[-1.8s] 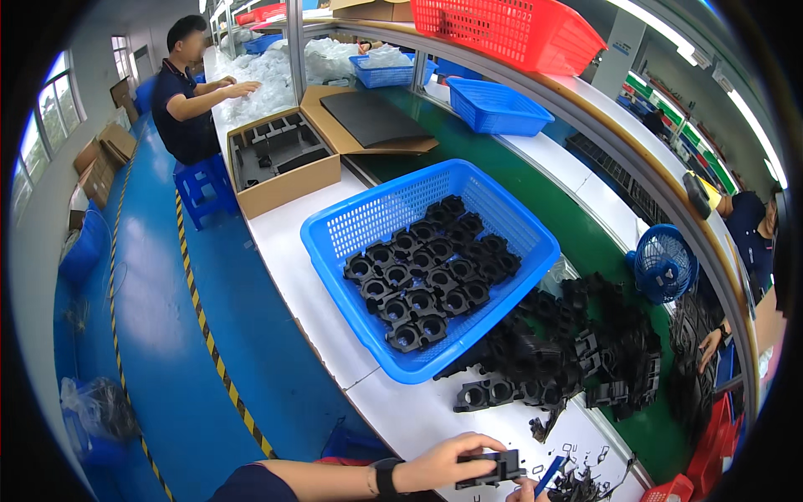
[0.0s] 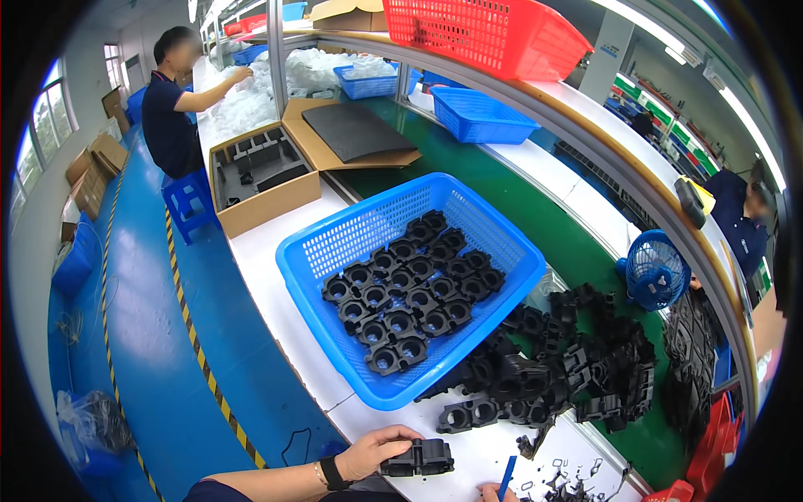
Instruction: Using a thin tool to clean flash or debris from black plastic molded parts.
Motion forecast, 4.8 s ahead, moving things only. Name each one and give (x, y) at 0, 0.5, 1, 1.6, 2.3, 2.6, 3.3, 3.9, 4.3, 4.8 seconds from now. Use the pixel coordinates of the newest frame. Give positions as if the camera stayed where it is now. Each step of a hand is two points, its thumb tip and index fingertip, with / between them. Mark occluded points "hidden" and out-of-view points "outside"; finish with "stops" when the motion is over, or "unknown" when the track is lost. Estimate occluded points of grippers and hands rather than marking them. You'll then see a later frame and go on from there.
black plastic molded part: (418, 458) (417, 457) (417, 456) (415, 454) (479, 448) outside outside outside stops
thin blue tool: (507, 478) (506, 478) (506, 478) (505, 477) (560, 496) outside outside outside outside outside
left hand: (407, 444)/(421, 441) (407, 442)/(421, 439) (406, 441)/(421, 438) (405, 439)/(418, 436) (451, 443)/(473, 441) (541, 501)/(552, 482) outside outside outside outside
right hand: (488, 487)/(479, 488) (486, 488)/(479, 487) (486, 488)/(478, 488) (487, 486)/(478, 486) (541, 499)/outside outside outside outside outside outside

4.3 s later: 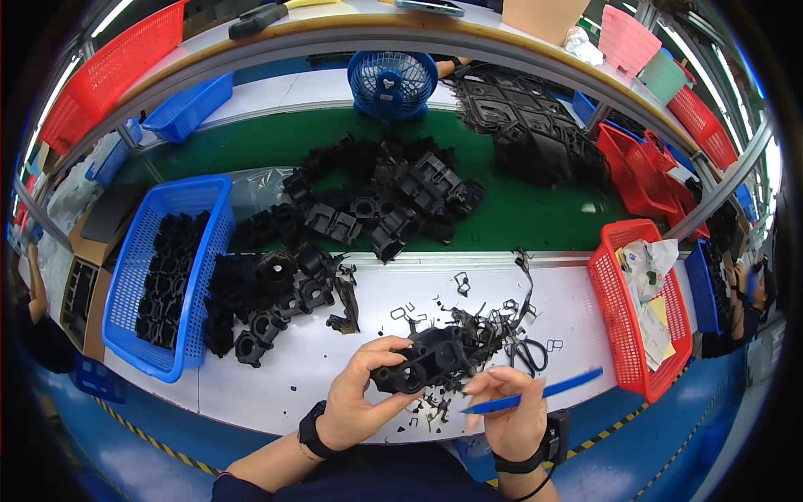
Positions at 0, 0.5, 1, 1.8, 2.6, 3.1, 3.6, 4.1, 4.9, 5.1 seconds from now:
black plastic molded part: (422, 361) (415, 362) (394, 360) (405, 365) (387, 361) (403, 361) (404, 360) (397, 356) stops
thin blue tool: (533, 394) (480, 424) (507, 428) (474, 430) (537, 346) (481, 423) (448, 455) (456, 441) (429, 460) (443, 459)
left hand: (415, 397)/(401, 358) (409, 400)/(392, 373) (397, 390)/(373, 366) (401, 403)/(380, 377) (387, 389)/(364, 367) (403, 398)/(384, 361) (401, 398)/(384, 364) (399, 391)/(377, 356) (391, 387)/(370, 368) (395, 389)/(373, 369)
right hand: (536, 379)/(484, 377) (421, 416)/(419, 397) (487, 369)/(489, 345) (407, 419)/(405, 396) (525, 323)/(527, 305) (423, 410)/(415, 390) (400, 418)/(395, 398) (401, 409)/(400, 389) (401, 407)/(386, 386) (410, 402)/(400, 383)

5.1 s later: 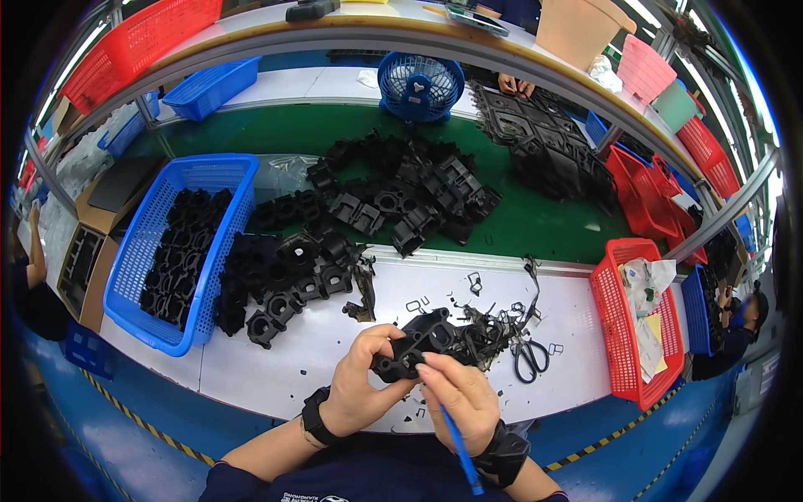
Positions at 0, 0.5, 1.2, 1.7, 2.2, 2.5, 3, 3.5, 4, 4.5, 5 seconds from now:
black plastic molded part: (414, 346) (417, 358) (416, 362) (411, 362) (425, 376) (417, 364) (422, 369) (418, 376) (412, 362) (382, 341) (400, 339)
thin blue tool: (458, 443) (491, 420) (492, 417) (463, 444) (538, 386) (506, 423) (499, 421) (461, 458) (502, 403) (452, 406) (469, 382)
left hand: (409, 377)/(392, 353) (412, 386)/(402, 365) (415, 394)/(400, 373) (413, 397)/(399, 374) (417, 414)/(398, 377) (413, 401)/(398, 374) (406, 407)/(404, 387) (419, 411)/(399, 371) (407, 400)/(388, 372) (376, 376)/(373, 363) (388, 375)/(382, 362)
right hand: (426, 387)/(422, 366) (434, 401)/(436, 379) (438, 403)/(439, 383) (429, 401)/(425, 383) (498, 356)/(502, 334) (447, 406)/(448, 389) (436, 419)/(433, 403) (439, 401)/(429, 393) (449, 402)/(442, 384) (406, 400)/(388, 385) (430, 383)/(410, 374)

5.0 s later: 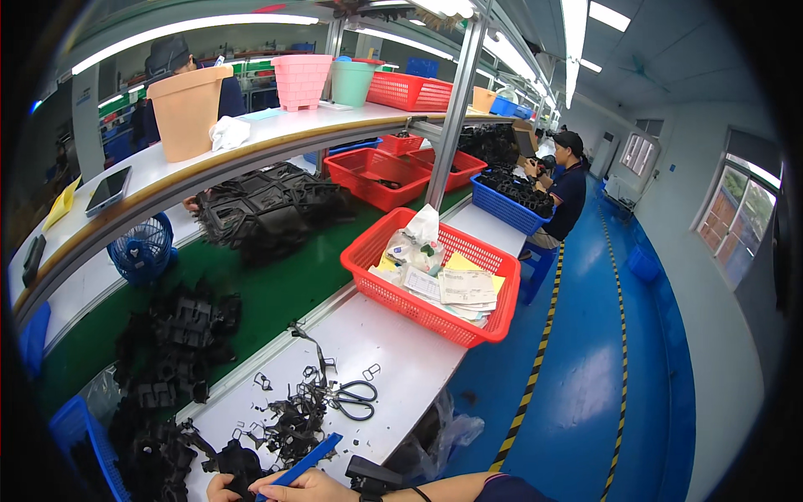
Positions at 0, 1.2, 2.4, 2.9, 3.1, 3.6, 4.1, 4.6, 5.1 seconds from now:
black plastic molded part: (238, 469) (251, 482) (254, 483) (258, 481) (256, 486) (232, 476) (233, 476) (231, 475) (258, 477)
thin blue tool: (299, 468) (336, 400) outside (316, 495) (338, 392) (349, 417) (339, 424) (339, 441) (339, 451)
left hand: (260, 497)/(240, 493) outside/(242, 501) outside/(243, 477) (279, 498)/(247, 472) outside/(244, 482) (248, 497)/(219, 466) (264, 501)/(220, 475) (254, 501)/(214, 470) (229, 486)/(246, 471)
right hand: (266, 490)/(255, 491) (301, 387)/(297, 376) (280, 479)/(254, 462) (273, 462)/(256, 453) (312, 363)/(307, 351) (310, 416)/(303, 417) (303, 442)/(301, 439) (305, 445)/(295, 439) (302, 450)/(286, 440)

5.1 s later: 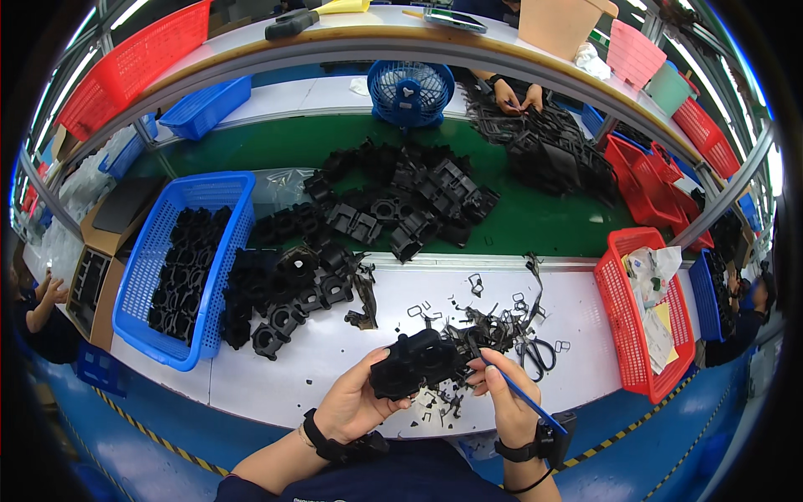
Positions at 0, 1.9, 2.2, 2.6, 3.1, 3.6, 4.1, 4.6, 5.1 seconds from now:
black plastic molded part: (415, 364) (389, 386) (392, 389) (391, 379) (383, 367) (396, 380) (393, 371) (394, 367) (409, 373)
thin blue tool: (522, 395) (480, 448) (474, 448) (450, 451) (504, 395) (476, 428) (446, 441) (512, 390) (507, 398)
left hand: (378, 353)/(405, 350) (379, 357)/(392, 328) (384, 362)/(398, 332) (375, 346)/(400, 340) (359, 338)/(382, 318) (374, 362)/(380, 322) (374, 348)/(389, 329) (404, 383)/(377, 314) (404, 387)/(398, 326)
right hand: (490, 372)/(483, 353) (433, 419)/(434, 402) (428, 418)/(425, 404) (426, 400)/(419, 383) (462, 369)/(463, 354) (427, 400)/(428, 388) (426, 387)/(422, 369) (478, 356)/(480, 341) (467, 371)/(466, 351)

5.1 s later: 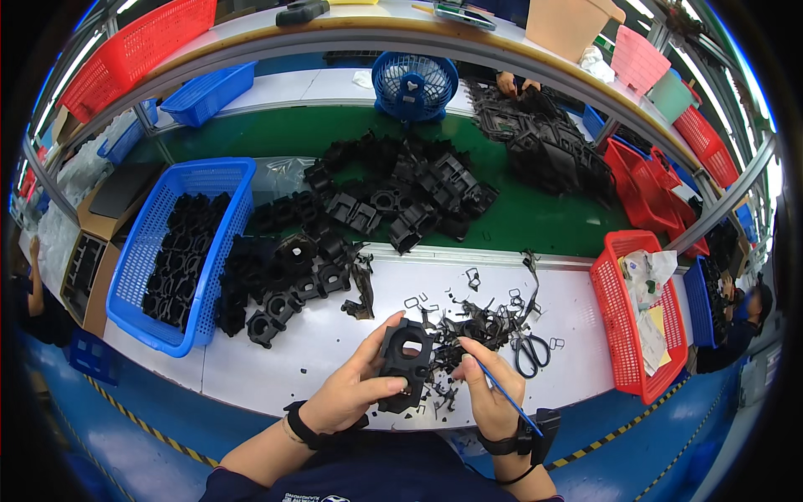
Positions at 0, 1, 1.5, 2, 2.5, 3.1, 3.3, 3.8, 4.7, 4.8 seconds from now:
black plastic molded part: (405, 364) (406, 353) (404, 350) (400, 352) (422, 347) (421, 348) (410, 345) (403, 339) stops
thin blue tool: (503, 392) (504, 409) (501, 405) (487, 420) (495, 408) (498, 411) (485, 430) (477, 435) (473, 438) (471, 437)
left hand: (400, 378)/(396, 316) (376, 335)/(390, 313) (397, 361)/(400, 325) (410, 370)/(405, 331) (413, 399)/(404, 318) (402, 376)/(404, 329) (398, 368)/(397, 329) (403, 376)/(399, 335) (400, 370)/(390, 331) (402, 373)/(392, 334)
right hand: (463, 364)/(463, 344) (459, 380)/(453, 360) (458, 387)/(453, 365) (440, 397)/(438, 377) (452, 382)/(449, 361) (452, 391)/(454, 369) (437, 403)/(440, 384) (427, 404)/(427, 387) stops

